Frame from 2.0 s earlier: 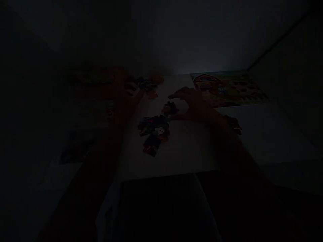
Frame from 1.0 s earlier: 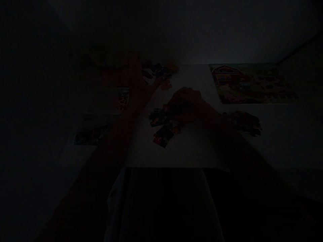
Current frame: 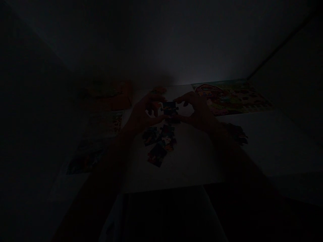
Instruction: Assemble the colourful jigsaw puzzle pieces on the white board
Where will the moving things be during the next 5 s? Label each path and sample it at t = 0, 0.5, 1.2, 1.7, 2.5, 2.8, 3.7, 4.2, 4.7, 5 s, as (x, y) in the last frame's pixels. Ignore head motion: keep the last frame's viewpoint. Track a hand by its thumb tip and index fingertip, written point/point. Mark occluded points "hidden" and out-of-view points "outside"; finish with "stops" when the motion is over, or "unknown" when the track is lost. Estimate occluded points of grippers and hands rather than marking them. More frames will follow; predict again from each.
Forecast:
dark blue puzzle piece: (170, 108) (166, 132) (166, 132) (166, 132) hidden hidden hidden hidden hidden hidden
pink and purple puzzle piece: hidden hidden (167, 101) (166, 108) (162, 133) stops
teal and red puzzle piece: hidden hidden hidden hidden (154, 105) (164, 105) hidden hidden hidden hidden
navy puzzle piece: hidden hidden hidden hidden hidden hidden hidden hidden (152, 102) (167, 101)
left hand: (167, 117)/(163, 100) (144, 102)/(142, 102) (149, 106)/(147, 103) (156, 114)/(159, 107) (149, 100)/(152, 105) (151, 96)/(155, 104) unknown
right hand: (171, 115)/(172, 102) (166, 111)/(171, 107) (166, 104)/(168, 97) (168, 117)/(168, 103) (167, 112)/(168, 106) (166, 103)/(171, 108) (171, 106)/(174, 102) (151, 96)/(157, 92) (153, 104)/(152, 97) (164, 111)/(162, 92)

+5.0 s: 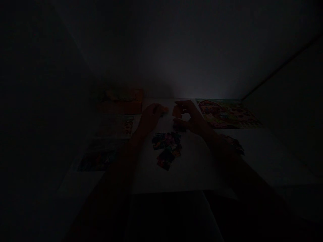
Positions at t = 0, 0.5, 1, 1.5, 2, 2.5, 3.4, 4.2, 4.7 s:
navy puzzle piece: (177, 111) (185, 112) (171, 139) hidden hidden hidden hidden hidden hidden
green patterned puzzle piece: hidden hidden hidden (171, 114) (176, 110) (173, 124) (170, 137) hidden hidden
light blue puzzle piece: hidden hidden hidden hidden (165, 111) (164, 109) (178, 114) (211, 141) (211, 141)
left hand: (161, 106)/(162, 108) (163, 118)/(164, 109) (158, 110)/(159, 108) (171, 107)/(168, 109) (162, 102)/(160, 108) (160, 99)/(158, 106) (164, 102)/(161, 108) (174, 112)/(168, 113) (165, 105)/(165, 109)
right hand: (174, 120)/(174, 104) (186, 122)/(190, 112) (174, 132)/(176, 124) (172, 118)/(174, 120) (182, 110)/(181, 111) (177, 124)/(177, 119) (178, 112)/(179, 117) (178, 116)/(178, 119) (184, 115)/(186, 121)

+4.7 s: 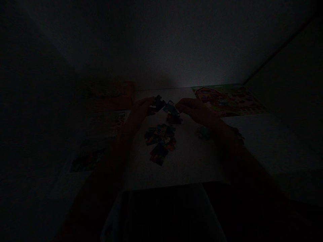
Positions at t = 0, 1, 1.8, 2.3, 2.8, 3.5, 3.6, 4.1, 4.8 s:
teal puzzle piece: (171, 108) (188, 133) (187, 134) (197, 134) hidden hidden hidden hidden hidden
dark purple puzzle piece: (158, 103) (173, 121) hidden hidden hidden hidden hidden hidden hidden
turquoise puzzle piece: hidden hidden hidden hidden (145, 100) (167, 101) (167, 99) (162, 107) (156, 121)
left hand: (155, 96)/(156, 101) (151, 89)/(152, 98) (149, 90)/(149, 98) (152, 111)/(149, 111) (149, 98)/(148, 103) (155, 93)/(156, 99) (152, 93)/(153, 99) (145, 92)/(147, 98) (146, 92)/(149, 98)
right hand: (174, 107)/(179, 113) (176, 116)/(181, 119) (195, 136)/(189, 126) (189, 131)/(187, 125) (166, 112)/(167, 107) (169, 101)/(172, 105) (169, 101)/(173, 104) (167, 109)/(172, 108) (165, 114)/(166, 111)

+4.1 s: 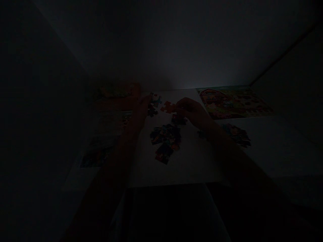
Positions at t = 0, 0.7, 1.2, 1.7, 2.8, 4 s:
turquoise puzzle piece: (168, 108) (161, 121) (161, 121) (193, 108) hidden hidden
left hand: (151, 93)/(153, 99) (152, 93)/(155, 99) (151, 93)/(153, 101) (156, 96)/(157, 97) (154, 116)/(150, 111) (182, 142)/(179, 128)
right hand: (173, 110)/(177, 108) (170, 114)/(171, 112) (159, 123)/(162, 117) (196, 103)/(201, 102) unknown

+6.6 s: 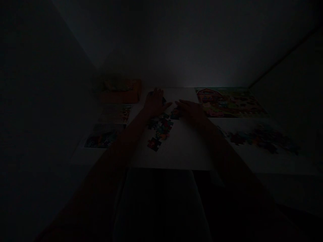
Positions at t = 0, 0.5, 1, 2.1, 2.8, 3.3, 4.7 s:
red and dark puzzle piece: (154, 144) (154, 144) (154, 144) (154, 144) (166, 141) (177, 124) (182, 132)
left hand: (172, 104)/(163, 91) (165, 122)/(162, 105) (163, 128)/(160, 104) (161, 121)/(158, 104) (155, 113)/(154, 107) (157, 110)/(151, 107) (164, 120)/(164, 106)
right hand: (179, 111)/(175, 104) (174, 120)/(173, 106) (168, 120)/(168, 109) (165, 130)/(164, 120) (170, 143)/(162, 136) (176, 127)/(173, 114) (175, 132)/(183, 128)

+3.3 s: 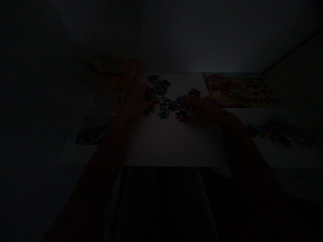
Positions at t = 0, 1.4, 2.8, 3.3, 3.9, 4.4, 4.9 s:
red and dark puzzle piece: (183, 115) (189, 124) stops
green and orange puzzle piece: hidden (166, 104) (166, 138) stops
left hand: (159, 99)/(152, 95) (168, 111)/(168, 94) (169, 140)/(163, 133) (161, 115)/(159, 101) (154, 105)/(152, 92) (157, 107)/(150, 93) (165, 113)/(157, 94)
right hand: (181, 119)/(178, 104) (180, 124)/(188, 120) (180, 122)/(180, 111) (179, 111)/(177, 98) (189, 100)/(187, 93) (187, 108)/(189, 100) (181, 103)/(183, 95)

